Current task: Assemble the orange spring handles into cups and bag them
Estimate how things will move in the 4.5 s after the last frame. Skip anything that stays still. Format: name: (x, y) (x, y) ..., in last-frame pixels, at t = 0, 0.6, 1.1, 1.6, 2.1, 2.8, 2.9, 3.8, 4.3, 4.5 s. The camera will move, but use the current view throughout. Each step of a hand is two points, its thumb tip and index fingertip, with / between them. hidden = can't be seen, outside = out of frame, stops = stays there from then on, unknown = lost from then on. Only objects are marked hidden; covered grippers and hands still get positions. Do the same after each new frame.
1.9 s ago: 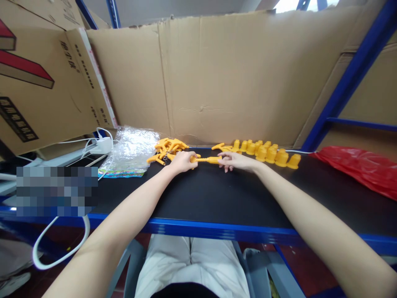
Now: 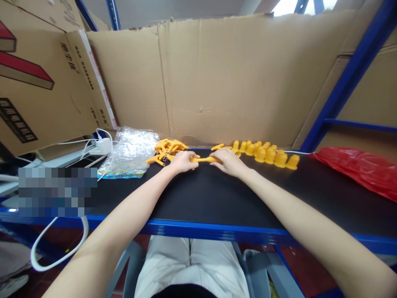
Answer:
right hand: (212, 164)/(209, 158) (212, 163)/(210, 162) (212, 164)/(210, 159) (213, 163)/(211, 163) (212, 166)/(210, 160) (213, 164)/(215, 167) (213, 164)/(216, 167) (213, 164)/(212, 162) (214, 164)/(214, 164) (213, 165)/(214, 165)

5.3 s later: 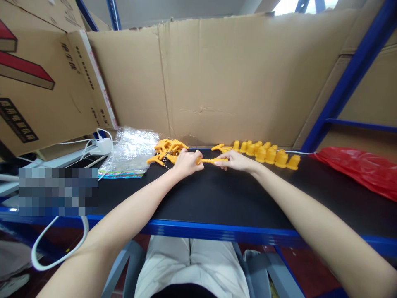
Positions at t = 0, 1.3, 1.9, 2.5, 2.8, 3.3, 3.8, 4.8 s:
orange T-handle corkscrew: (205, 161) (205, 161) (204, 161) (204, 160) (204, 160) (198, 155) (223, 137) (218, 147)
orange plastic cup sleeve: (221, 161) (219, 161) (218, 162) (218, 161) (218, 161) (212, 157) (232, 144) (224, 153)
left hand: (200, 163)/(201, 158) (200, 163)/(201, 158) (201, 164)/(201, 159) (200, 163)/(200, 157) (200, 162)/(201, 157) (195, 158)/(196, 146) (197, 163)/(197, 157) (197, 163)/(197, 160)
right hand: (215, 164)/(216, 167) (213, 166)/(214, 165) (214, 167)/(214, 164) (213, 165)/(214, 164) (213, 165)/(213, 163) (217, 163)/(212, 153) (231, 150)/(233, 144) (221, 158)/(225, 151)

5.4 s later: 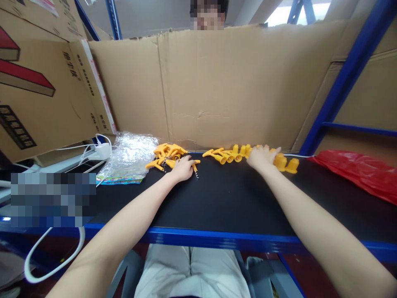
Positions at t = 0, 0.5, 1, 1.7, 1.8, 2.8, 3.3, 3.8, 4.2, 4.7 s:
orange plastic cup sleeve: (252, 162) (245, 164) (231, 167) (217, 168) (217, 168) (215, 166) stops
right hand: (252, 157)/(254, 152) (238, 157)/(239, 152) (228, 171)/(232, 167) (221, 171)/(216, 166) (219, 172)/(214, 166) (217, 169)/(212, 164) (216, 169)/(211, 163) (215, 163)/(216, 165) (217, 170)/(216, 162) (215, 164)/(217, 169)

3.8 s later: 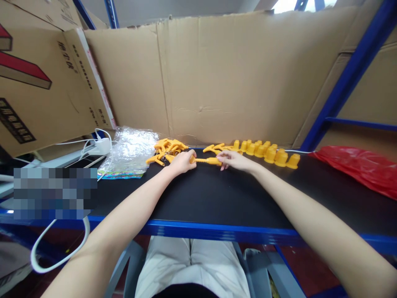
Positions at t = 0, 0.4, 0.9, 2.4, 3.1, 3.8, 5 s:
left hand: (194, 164)/(196, 158) (195, 164)/(196, 159) (194, 164)/(195, 158) (194, 164)/(195, 158) (194, 164)/(195, 158) (197, 164)/(197, 158) (203, 165)/(205, 157)
right hand: (216, 158)/(217, 160) (218, 165)/(217, 157) (216, 159)/(217, 164) (216, 163)/(217, 157) (216, 160)/(219, 164) (213, 163)/(210, 161) (222, 167)/(222, 169)

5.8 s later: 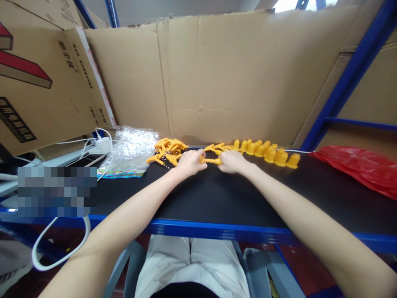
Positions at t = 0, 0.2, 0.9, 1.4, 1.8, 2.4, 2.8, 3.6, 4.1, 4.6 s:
orange T-handle corkscrew: (207, 161) (207, 159) (206, 160) (207, 159) (208, 160) (202, 159) (193, 158) (205, 145) stops
orange plastic cup sleeve: (218, 161) (220, 161) (218, 161) (220, 162) (220, 162) (216, 162) (203, 165) (211, 153) stops
left hand: (203, 164)/(204, 157) (204, 163)/(205, 156) (203, 164)/(203, 157) (204, 162)/(206, 155) (205, 162)/(206, 155) (198, 161)/(201, 155) (188, 159)/(194, 152) (192, 159)/(195, 149) (193, 160)/(195, 151) (189, 158)/(192, 152)
right hand: (220, 164)/(222, 164) (220, 162)/(222, 163) (220, 163)/(221, 163) (220, 166)/(223, 168) (221, 167)/(224, 170) (217, 168)/(217, 164) (207, 171)/(198, 160) (211, 159)/(208, 152) (214, 157)/(211, 150) (212, 156)/(211, 148)

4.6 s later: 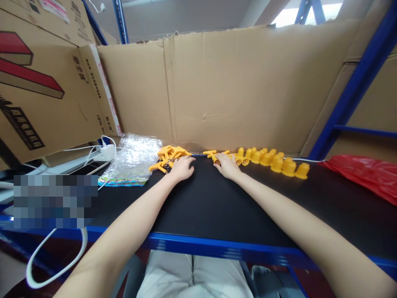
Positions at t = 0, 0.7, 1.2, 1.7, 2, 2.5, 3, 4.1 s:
orange T-handle corkscrew: hidden hidden hidden (184, 155) (200, 171) stops
orange plastic cup sleeve: (266, 160) hidden hidden (255, 166) (239, 169) (236, 170) (232, 171) (218, 171)
left hand: (192, 166)/(195, 160) (183, 163)/(185, 160) (183, 165)/(183, 162) (186, 160)/(185, 160) (198, 169)/(197, 170) (197, 167)/(195, 163) (196, 172)/(194, 173) (198, 177)/(200, 171)
right hand: (216, 164)/(214, 156) (248, 153)/(248, 145) (258, 161)/(255, 154) (253, 162)/(253, 160) (239, 166)/(235, 162) (232, 172)/(238, 172) (235, 174)/(232, 169) (221, 174)/(217, 169)

